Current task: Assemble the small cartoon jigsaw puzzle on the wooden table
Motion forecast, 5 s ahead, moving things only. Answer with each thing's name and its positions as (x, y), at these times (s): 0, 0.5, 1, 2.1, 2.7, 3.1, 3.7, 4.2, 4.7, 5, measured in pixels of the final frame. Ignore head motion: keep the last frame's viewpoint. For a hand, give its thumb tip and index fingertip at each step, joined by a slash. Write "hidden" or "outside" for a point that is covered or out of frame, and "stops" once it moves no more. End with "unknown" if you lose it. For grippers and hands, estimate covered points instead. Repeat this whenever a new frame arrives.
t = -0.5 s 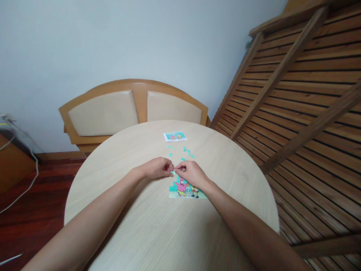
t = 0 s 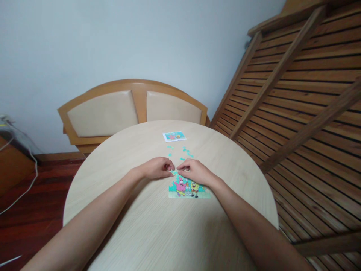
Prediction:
left hand: (172, 176)/(172, 172) (172, 175)/(173, 173) (171, 175)/(177, 174) (170, 175)/(175, 172) (172, 176)/(173, 174) (172, 173)/(173, 171) (180, 185)/(182, 163) (177, 169)/(177, 155) (177, 161)/(175, 149) (174, 156)/(174, 148)
right hand: (179, 172)/(176, 170) (178, 174)/(176, 172) (181, 173)/(177, 172) (180, 176)/(177, 175) (180, 177)/(175, 176) (187, 170)/(181, 168) (200, 167)/(199, 164) (201, 163)/(200, 162) (191, 170)/(190, 167) (192, 170)/(191, 167)

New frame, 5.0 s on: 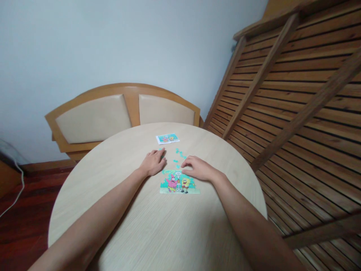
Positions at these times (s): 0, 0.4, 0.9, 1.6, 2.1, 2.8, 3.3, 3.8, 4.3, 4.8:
partly assembled cartoon jigsaw puzzle: (179, 182) (178, 183) (165, 191) stops
small turquoise puzzle piece: (163, 150) (154, 157) (155, 161) (156, 167) (170, 169) (168, 175) stops
small turquoise puzzle piece: (157, 150) (157, 150) (157, 150) (157, 150) (157, 150) (157, 150) (157, 150) (158, 150) (155, 156) (153, 161)
left hand: (165, 159)/(166, 150) (154, 159)/(155, 159) (148, 163)/(149, 161) (157, 164)/(156, 166) (170, 174)/(168, 174) (167, 183)/(168, 175) (159, 163)/(158, 160) (158, 162)/(161, 151) (156, 162)/(157, 162) (150, 163)/(154, 163)
right hand: (183, 171)/(182, 169) (182, 174)/(180, 172) (185, 170)/(183, 167) (178, 181)/(174, 167) (171, 173)/(169, 171) (175, 177)/(172, 176) (175, 175)/(175, 176) (177, 172)/(175, 171) stops

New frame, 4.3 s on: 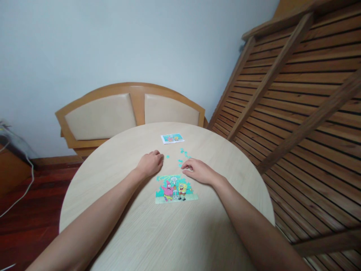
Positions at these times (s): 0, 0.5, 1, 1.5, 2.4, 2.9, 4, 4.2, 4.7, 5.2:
small turquoise puzzle piece: (163, 154) (161, 159) (164, 164) (176, 170) (181, 175) stops
small turquoise puzzle piece: (182, 167) (182, 167) (182, 167) (182, 167) (182, 167) (182, 167) (181, 165) (187, 168) (188, 172) (188, 174)
left hand: (162, 160)/(163, 161) (156, 162)/(159, 162) (162, 164)/(163, 166) (178, 167)/(176, 168) (173, 184)/(177, 178) stops
right hand: (184, 172)/(182, 170) (184, 171)/(183, 170) (182, 182)/(179, 171) (178, 170)/(175, 166) (182, 176)/(183, 174) (183, 175)/(185, 176) (184, 167)/(179, 166) (188, 170)/(186, 170) (191, 171)/(186, 168) (192, 176)/(187, 174)

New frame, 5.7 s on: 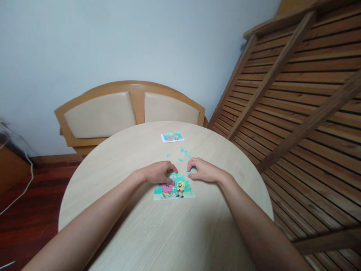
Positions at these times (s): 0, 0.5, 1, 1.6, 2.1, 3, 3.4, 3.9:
partly assembled cartoon jigsaw puzzle: (174, 187) (174, 187) (174, 187) (174, 187) (174, 186) (169, 179) stops
small turquoise puzzle piece: (182, 151) (182, 151) (182, 151) (182, 151) (182, 151) (184, 164) (185, 172) (184, 174)
right hand: (190, 176)/(188, 173) (182, 173)/(182, 173) (183, 174)/(182, 173) (190, 166)/(186, 165) (183, 163)/(181, 153) (186, 167)/(183, 167) (187, 174)/(184, 171) (187, 177)/(183, 172)

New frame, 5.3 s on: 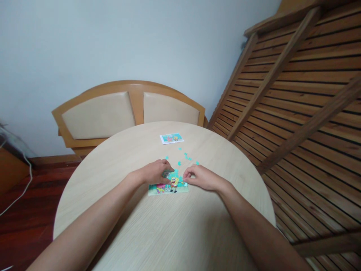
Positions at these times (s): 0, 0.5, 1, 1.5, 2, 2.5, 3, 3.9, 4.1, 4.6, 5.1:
partly assembled cartoon jigsaw puzzle: (169, 183) (169, 183) (169, 183) (170, 181) (169, 183) (174, 182) (176, 181) (180, 183) stops
small turquoise puzzle piece: hidden hidden hidden (193, 167) (193, 167) (193, 168) (187, 169) (177, 170) (173, 172) (172, 171) (169, 174)
left hand: (170, 183)/(173, 172) (171, 183)/(174, 172) (171, 183)/(174, 172) (172, 182)/(175, 171) (173, 182)/(175, 171) (177, 182)/(179, 171) (169, 178)/(174, 169) (173, 176)/(175, 170) (173, 173)/(175, 171) (171, 168)/(170, 166) (168, 174)/(170, 176)
right hand: (184, 181)/(184, 181) (187, 183)/(183, 182) (188, 184)/(184, 183) (197, 168)/(194, 162) (199, 166)/(196, 162) (194, 170)/(191, 167) (188, 169)/(186, 168) (181, 171)/(176, 170) (174, 172)/(173, 172) (172, 175)/(172, 170) (173, 182)/(170, 173)

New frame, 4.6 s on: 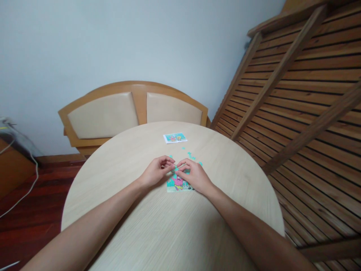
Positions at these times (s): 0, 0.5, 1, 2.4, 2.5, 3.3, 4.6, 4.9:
small turquoise puzzle piece: (171, 157) (171, 157) (171, 157) hidden hidden (167, 166) stops
left hand: (176, 166)/(175, 164) (172, 172)/(174, 174) (170, 172)/(174, 174) (167, 163)/(169, 164) (166, 164)/(167, 165) (166, 167)/(167, 166) stops
right hand: (176, 173)/(177, 168) (178, 181)/(174, 172) (177, 181)/(174, 173) (177, 179)/(173, 176) (178, 180)/(174, 176) (198, 164)/(193, 157) (188, 154)/(184, 152) (198, 162)/(194, 161)

